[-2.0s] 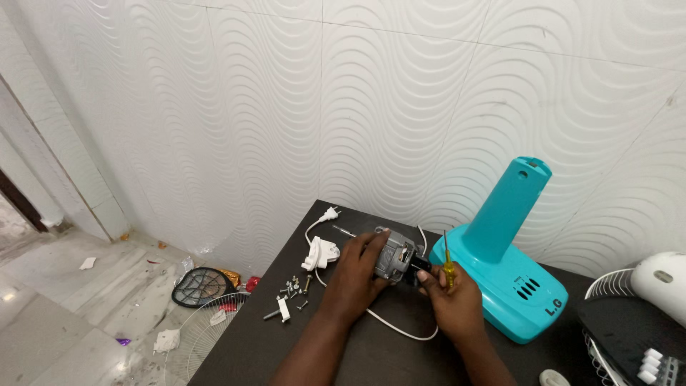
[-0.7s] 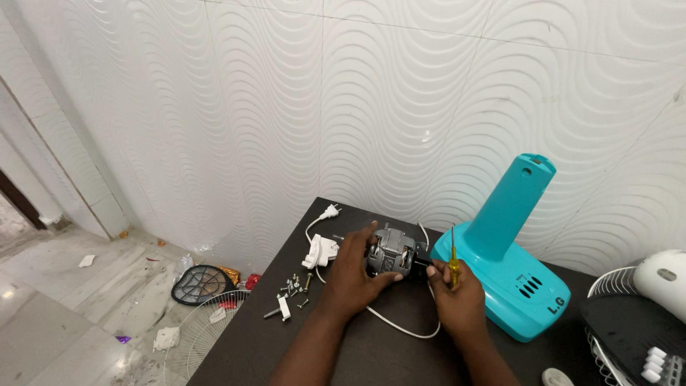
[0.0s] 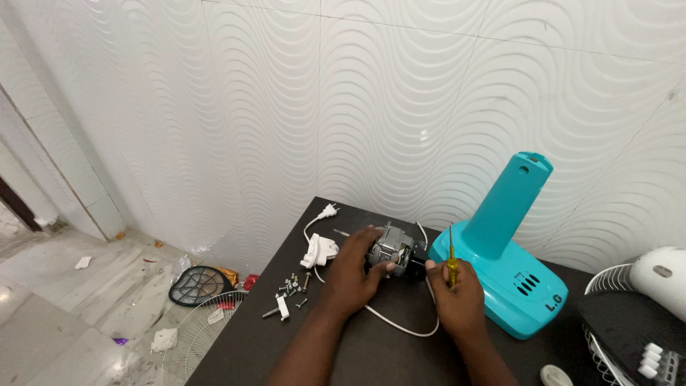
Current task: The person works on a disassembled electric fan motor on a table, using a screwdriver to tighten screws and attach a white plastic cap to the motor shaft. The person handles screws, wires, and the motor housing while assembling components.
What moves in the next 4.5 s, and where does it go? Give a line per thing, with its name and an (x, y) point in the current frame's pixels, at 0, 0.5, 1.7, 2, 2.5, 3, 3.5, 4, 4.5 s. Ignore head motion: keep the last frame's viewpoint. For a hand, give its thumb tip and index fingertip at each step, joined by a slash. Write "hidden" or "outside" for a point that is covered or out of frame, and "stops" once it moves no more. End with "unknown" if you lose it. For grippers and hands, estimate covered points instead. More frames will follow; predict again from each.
yellow-handled screwdriver: (451, 264) (455, 271) (465, 310) (463, 311) (479, 331) (480, 351) (469, 344) (461, 346) (450, 338)
left hand: (393, 264)/(380, 230) (388, 259)/(379, 236) (408, 281)/(396, 285) (418, 292)/(403, 295) (468, 304)/(451, 306) (469, 300)/(459, 300) (462, 294)/(451, 297) (447, 293)/(435, 301) (435, 284)/(426, 289)
right hand: (430, 264)/(446, 283) (446, 262)/(440, 284) (449, 303)/(464, 323) (451, 316)/(452, 321) (458, 327)/(465, 307) (461, 327)/(464, 313) (541, 323)/(559, 337) (486, 320)/(496, 335) (494, 312)/(501, 326)

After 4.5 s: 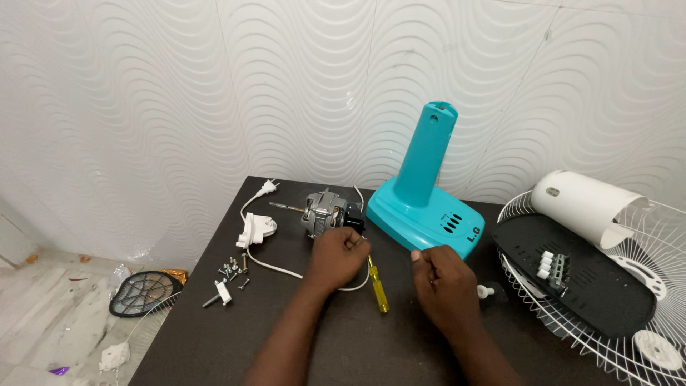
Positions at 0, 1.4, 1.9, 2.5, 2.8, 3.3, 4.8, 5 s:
yellow-handled screwdriver: (376, 285) (326, 278) stops
round white plastic cap: (476, 302) (476, 302) (476, 302) (396, 279) (400, 272) hidden hidden hidden
white oscillation pin with black cover: (490, 292) (417, 276) (417, 267) (420, 269) stops
left hand: (365, 243)/(359, 249) (320, 236)/(310, 241) (319, 241)/(307, 245) (317, 222)/(297, 212) (345, 239)/(314, 189) (340, 240)/(324, 196) (337, 246)/(311, 194) (334, 245)/(313, 198)
right hand: (414, 256)/(422, 267) (404, 263)/(412, 258) (406, 267)/(414, 255) (385, 288)/(392, 264) (398, 280)/(398, 260) (364, 247)/(378, 220) (344, 248)/(355, 221) (369, 248)/(376, 223)

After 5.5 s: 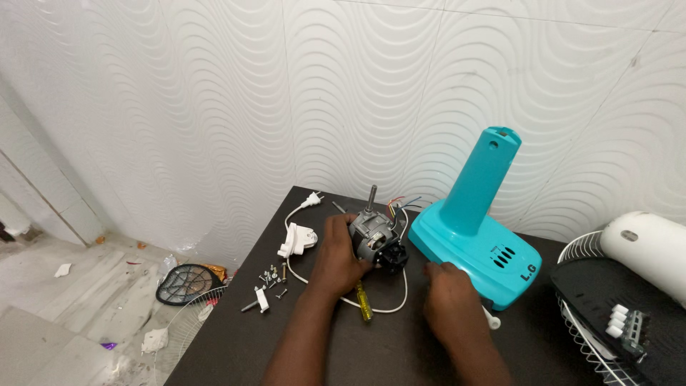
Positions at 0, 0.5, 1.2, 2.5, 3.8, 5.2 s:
grey metal fan motor with black gearbox: (374, 237) (372, 237) (372, 238) (371, 237) (369, 235) (361, 233)
round white plastic cap: hidden (403, 251) (404, 255) (390, 253) (384, 255) (379, 252)
left hand: (373, 265)/(355, 219) (369, 260)/(353, 223) (368, 264)/(351, 220) (366, 263)/(352, 221) (359, 260)/(349, 217) (305, 253)/(305, 234)
right hand: (436, 287)/(426, 269) (404, 260)/(411, 236) (401, 267)/(405, 238) (389, 269)/(396, 246) (385, 274)/(399, 241) (366, 279)/(375, 264)

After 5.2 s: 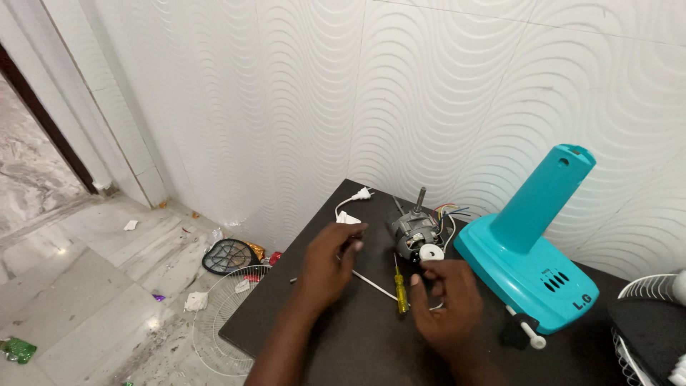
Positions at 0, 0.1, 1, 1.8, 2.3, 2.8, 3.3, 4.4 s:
small metal screw: hidden hidden hidden hidden (317, 255) (375, 263) (420, 257) (429, 251)
left hand: (359, 242)/(362, 223) (327, 240)/(328, 223) (299, 253)/(298, 241) (298, 251)/(301, 244) (300, 252)/(302, 246) (299, 251)/(298, 241) (407, 267)/(410, 252) (426, 267)/(422, 240)
right hand: (416, 277)/(427, 264) (392, 290)/(396, 277) (347, 305)/(346, 296) (321, 262)/(320, 253) (325, 254)/(324, 252) (381, 266)/(382, 260) (423, 259)/(426, 255) (436, 257)/(434, 245)

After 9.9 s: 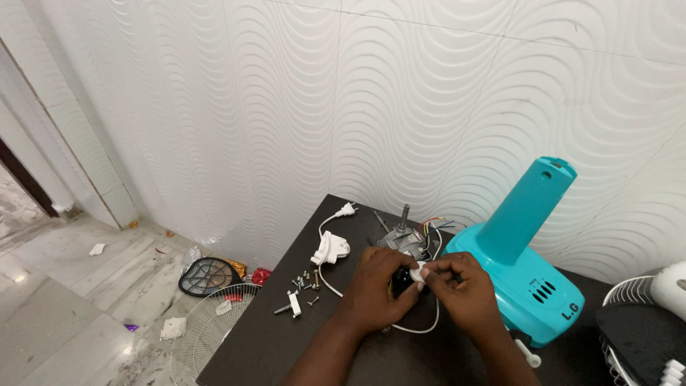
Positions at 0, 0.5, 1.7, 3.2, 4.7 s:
yellow-handled screwdriver: hidden hidden hidden (389, 293) (444, 268)
left hand: (417, 288)/(412, 266) (416, 288)/(412, 265) (416, 287)/(410, 265) (393, 303)/(374, 303) (407, 272)/(403, 258)
right hand: (425, 273)/(426, 268) (427, 273)/(427, 267) (421, 274)/(421, 265) (441, 266)/(441, 256) (433, 264)/(439, 251)

